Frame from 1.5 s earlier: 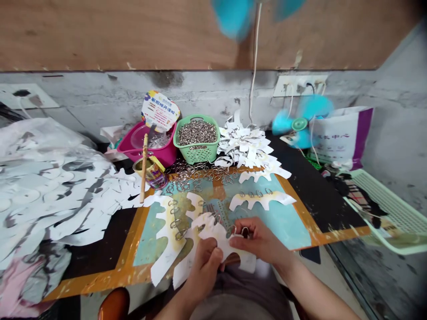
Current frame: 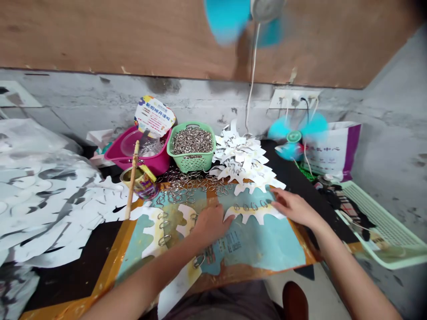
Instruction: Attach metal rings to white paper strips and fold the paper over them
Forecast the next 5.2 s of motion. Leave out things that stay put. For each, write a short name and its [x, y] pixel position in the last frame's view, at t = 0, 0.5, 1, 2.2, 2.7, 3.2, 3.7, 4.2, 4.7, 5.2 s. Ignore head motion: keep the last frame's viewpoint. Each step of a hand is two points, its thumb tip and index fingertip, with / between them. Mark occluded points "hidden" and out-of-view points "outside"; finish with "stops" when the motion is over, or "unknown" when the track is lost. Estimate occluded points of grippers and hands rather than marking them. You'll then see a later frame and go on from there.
white notched paper strip with metal rings: [254, 212] [238, 236] [233, 237] [230, 242] [228, 247] stops
left hand: [230, 216]/[225, 220] [224, 235]/[223, 234] [222, 239]/[222, 228] [221, 249]/[219, 249] [217, 249]/[216, 253] [213, 253]/[215, 255] [217, 247]/[216, 252] [216, 247]/[216, 253] [217, 254]/[221, 253] [216, 247]/[219, 251]
right hand: [272, 201]/[268, 192] [253, 230]/[248, 227] [229, 235]/[225, 233] [226, 251]/[224, 256] [223, 249]/[221, 255] [225, 250]/[219, 250] [228, 256]/[223, 260] [227, 252]/[224, 254] [238, 258]/[221, 248] [235, 260]/[222, 238]

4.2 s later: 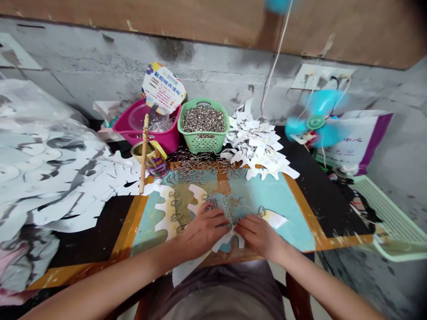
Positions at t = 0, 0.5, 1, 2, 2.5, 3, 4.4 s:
white notched paper strip with metal rings: [238, 229] [239, 232] [241, 230] [236, 230] [234, 230] [234, 231] [246, 265]
left hand: [228, 227]/[227, 232] [227, 233]/[232, 232] [228, 227]/[231, 230] [221, 229]/[226, 232] [221, 234]/[227, 229] [232, 234]/[224, 234] [245, 257]/[220, 270]
right hand: [238, 233]/[234, 234] [250, 239]/[234, 229] [245, 241]/[235, 219] [235, 239]/[224, 226] [239, 238]/[228, 225] [235, 230]/[234, 234] [254, 265]/[262, 271]

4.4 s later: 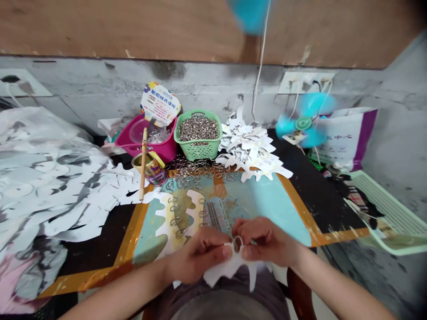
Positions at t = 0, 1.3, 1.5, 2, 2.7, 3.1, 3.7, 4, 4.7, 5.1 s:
white notched paper strip with metal rings: [236, 258] [238, 241] [237, 237] [235, 236] [238, 236] [244, 240] [248, 238] [248, 239] [249, 240] [252, 239]
left hand: [234, 250]/[213, 264] [220, 236]/[224, 241] [237, 241]/[230, 242] [233, 236]/[224, 237] [237, 238]/[231, 239] [240, 262]/[230, 233] [245, 230]/[250, 218] [246, 229]/[247, 232] [246, 229]/[248, 232] [245, 234]/[248, 233]
right hand: [241, 257]/[252, 263] [244, 229]/[245, 241] [244, 226]/[236, 228] [246, 231]/[246, 229] [247, 233]/[242, 233] [257, 228]/[253, 238] [252, 230]/[248, 233] [255, 237]/[249, 236] [256, 238]/[251, 241] [264, 242]/[250, 229]

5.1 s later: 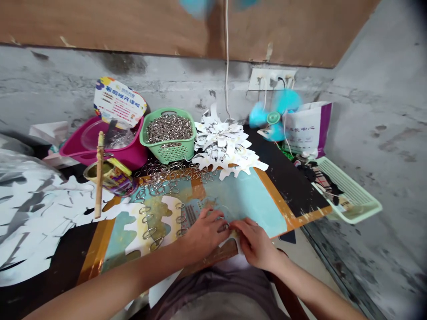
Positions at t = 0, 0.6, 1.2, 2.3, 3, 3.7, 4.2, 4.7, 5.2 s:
left hand: [226, 233]/[229, 232] [224, 234]/[228, 234] [226, 228]/[229, 224] [224, 228]/[234, 228] [221, 231]/[224, 234] [220, 232]/[223, 234] [219, 231]/[226, 234] [218, 234]/[230, 223] [220, 231]/[227, 234]
right hand: [244, 238]/[230, 228] [241, 243]/[230, 223] [242, 240]/[234, 223] [238, 246]/[226, 234] [237, 243]/[227, 234] [238, 244]/[225, 228] [245, 247]/[234, 228] [240, 253]/[232, 222] [238, 245]/[231, 222]

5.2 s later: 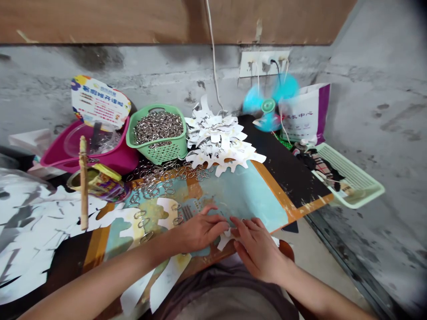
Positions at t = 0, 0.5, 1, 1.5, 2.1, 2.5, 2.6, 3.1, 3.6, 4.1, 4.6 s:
white notched paper strip with metal rings: [227, 236] [226, 237] [226, 237] [225, 240] [227, 240] [231, 237] [228, 238] [223, 240] stops
left hand: [218, 229]/[225, 232] [214, 229]/[222, 233] [219, 235]/[226, 232] [216, 231]/[220, 238] [219, 233]/[219, 238] [221, 256]/[225, 237] [220, 253]/[225, 237] [214, 235]/[216, 227] [224, 255]/[226, 244] [224, 262]/[226, 245] [225, 262]/[226, 245]
right hand: [238, 243]/[229, 220] [231, 240]/[225, 233] [234, 239]/[229, 234] [229, 233]/[231, 237] [233, 235]/[232, 240] [238, 227]/[235, 224] [234, 229]/[233, 226] [229, 236]/[223, 230] [223, 234]/[223, 238] [222, 233]/[222, 237] [220, 232]/[221, 240]

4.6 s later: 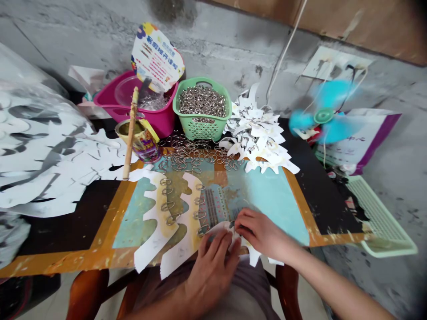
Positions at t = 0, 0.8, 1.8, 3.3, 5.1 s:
white notched paper strip with metal rings: [237, 237] [243, 234] [247, 242] [248, 236] [250, 235]
left hand: [235, 257]/[240, 242] [245, 247]/[235, 236] [247, 229]/[235, 233] [247, 217]/[242, 221] [249, 225]/[240, 238]
right hand: [239, 227]/[238, 235] [255, 228]/[257, 233] [253, 228]/[256, 238] [256, 230]/[254, 232] [267, 238]/[255, 239]

